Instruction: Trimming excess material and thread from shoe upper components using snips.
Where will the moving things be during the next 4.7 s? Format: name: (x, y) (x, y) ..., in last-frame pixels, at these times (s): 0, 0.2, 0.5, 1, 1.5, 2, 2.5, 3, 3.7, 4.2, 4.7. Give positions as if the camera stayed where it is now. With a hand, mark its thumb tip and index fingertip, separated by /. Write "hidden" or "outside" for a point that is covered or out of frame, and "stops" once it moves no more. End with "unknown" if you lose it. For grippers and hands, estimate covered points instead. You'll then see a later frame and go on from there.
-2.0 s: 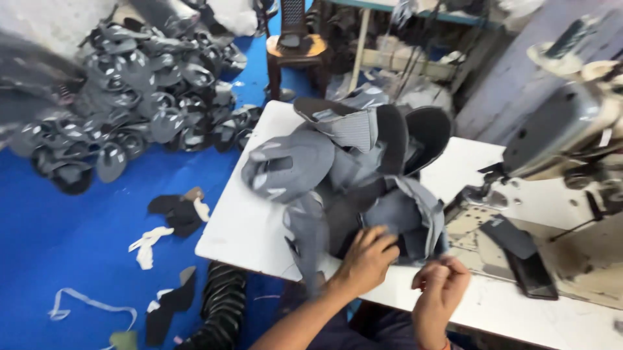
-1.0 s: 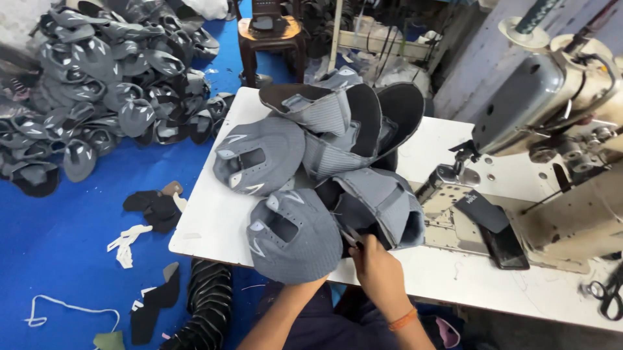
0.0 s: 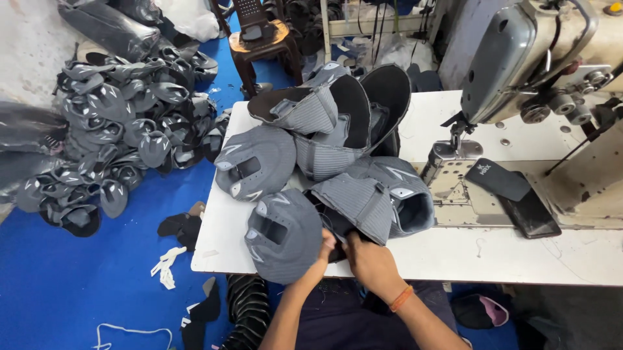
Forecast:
red-handled thread snips: (347, 239) (345, 240) (331, 227) (333, 230) (336, 247) (381, 245) (439, 242) (519, 238) (502, 236) (525, 236) (447, 239)
gray shoe upper: (349, 212) (343, 218) (344, 216) (344, 217) (346, 234) (366, 231) (380, 237) (401, 246) (397, 260) (415, 250) (362, 270)
gray shoe upper: (285, 235) (259, 238) (263, 257) (266, 255) (251, 264) (259, 264) (282, 255) stops
left hand: (330, 238)/(326, 238) (302, 225)/(302, 211) (315, 232)/(313, 226) (322, 225)/(317, 230) (323, 227)/(317, 227) (325, 224)/(323, 220) (405, 296)/(396, 271) (347, 269)/(354, 232) (343, 279)/(364, 238) (328, 244)/(323, 246) (297, 231)/(304, 243)
right hand: (345, 246)/(353, 245) (346, 248)/(354, 241) (333, 241)/(344, 230) (342, 239)/(346, 231) (341, 256)/(350, 244) (408, 233)/(420, 212) unknown

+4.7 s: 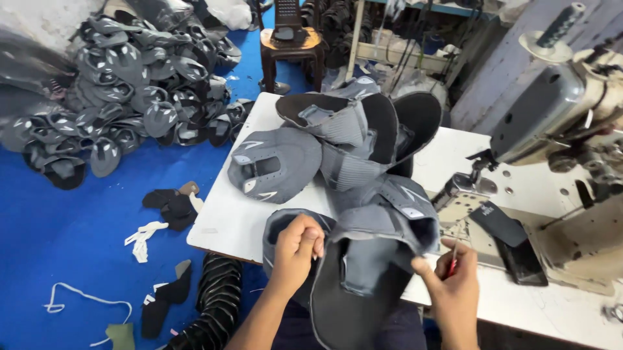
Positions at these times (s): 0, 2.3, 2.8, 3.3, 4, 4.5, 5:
red-handled thread snips: (453, 263) hidden (352, 250) (342, 241) (344, 243) (332, 249) (353, 242)
gray shoe upper: (290, 238) (290, 238) (312, 237) (308, 219) (307, 218) (316, 221) (312, 219)
left hand: (316, 226)/(318, 240) (249, 220)/(245, 197) (304, 236)/(309, 226) (320, 227)/(312, 224) (290, 240)/(292, 225) (306, 235)/(303, 235) (317, 250)/(323, 243)

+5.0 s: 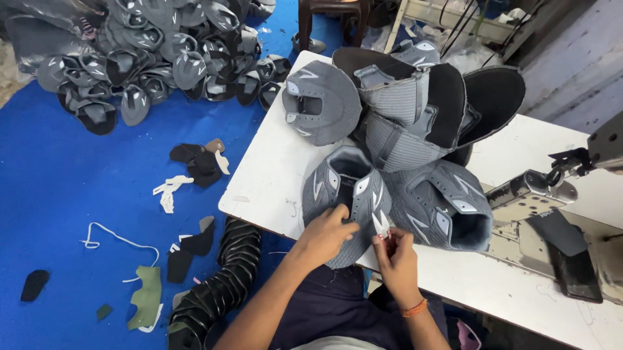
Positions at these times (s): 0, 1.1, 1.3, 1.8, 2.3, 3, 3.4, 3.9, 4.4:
red-handled thread snips: (384, 230) (350, 230) (340, 229) (342, 226) (346, 225) (350, 226) (370, 222) (370, 218) (336, 214)
gray shoe upper: (346, 202) (340, 203) (341, 202) (341, 205) (339, 210) (339, 210) (311, 212) (322, 204) (327, 201)
left hand: (346, 235)/(354, 228) (301, 211)/(294, 202) (325, 228)/(323, 219) (316, 231)/(317, 229) (286, 188)/(277, 178) (256, 194)/(243, 186) (306, 206)/(301, 201) (337, 245)/(343, 228) (310, 227)/(310, 214)
right hand: (375, 239)/(392, 232) (350, 242)/(361, 230) (343, 240)/(353, 231) (343, 236)/(353, 231) (349, 238)/(355, 226) (352, 239)/(358, 228) (368, 232)/(374, 220) (369, 230)/(374, 218) (336, 227)/(346, 213)

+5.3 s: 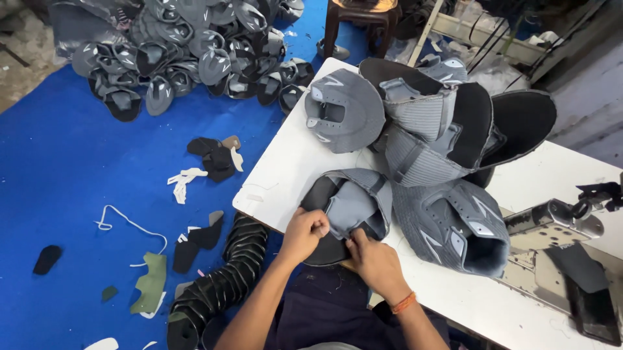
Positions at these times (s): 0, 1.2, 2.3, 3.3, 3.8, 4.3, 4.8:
red-handled thread snips: (349, 240) hidden (370, 223) (331, 226) (312, 233) (308, 226) (385, 243)
gray shoe upper: (345, 213) (343, 207) (342, 220) (353, 243) (343, 247) stops
left hand: (327, 230)/(325, 228) (340, 241)/(338, 239) (322, 178)/(318, 163) (305, 208)/(306, 210) (297, 216)/(291, 218) (299, 223)/(295, 224) (309, 223)/(304, 214)
right hand: (349, 242)/(357, 241) (342, 235)/(349, 229) (371, 232)/(373, 228) (328, 238)/(341, 224) (312, 246)/(324, 234) (309, 234)/(318, 228) (366, 245)/(388, 235)

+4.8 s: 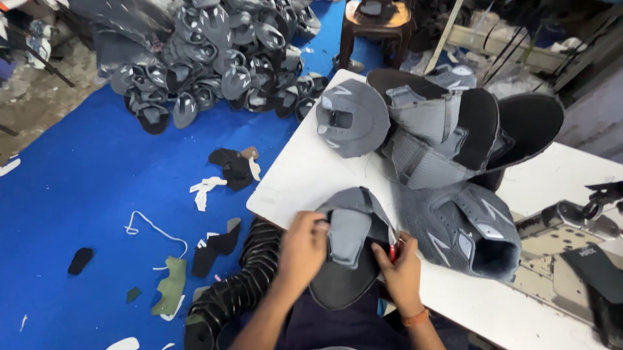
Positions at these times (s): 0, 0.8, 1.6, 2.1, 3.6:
red-handled thread snips: (393, 246) (384, 239) (376, 239) (379, 239) (460, 282)
gray shoe upper: (350, 246) (346, 238) (348, 239) (348, 241) (402, 249)
left hand: (318, 223)/(313, 215) (317, 280)/(332, 280) (344, 244)/(342, 238) (273, 222)/(278, 205) (360, 264)/(367, 244)
right hand: (374, 247)/(396, 238) (373, 243)/(388, 235) (365, 247)/(382, 239) (371, 245)/(383, 239) (425, 280)/(420, 264)

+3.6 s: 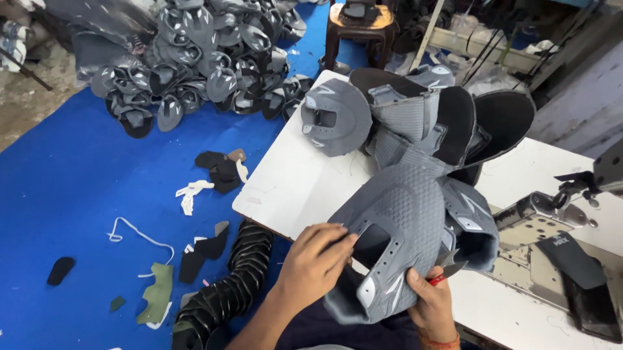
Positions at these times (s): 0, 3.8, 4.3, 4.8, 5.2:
red-handled thread snips: (446, 273) hidden hidden (488, 270) (453, 280)
gray shoe upper: (471, 222) (413, 190) (412, 201) (427, 233) (407, 237)
left hand: (349, 257)/(355, 238) (388, 209)/(408, 191) (389, 210)/(399, 192) (377, 209)/(381, 192) (371, 196)/(367, 189)

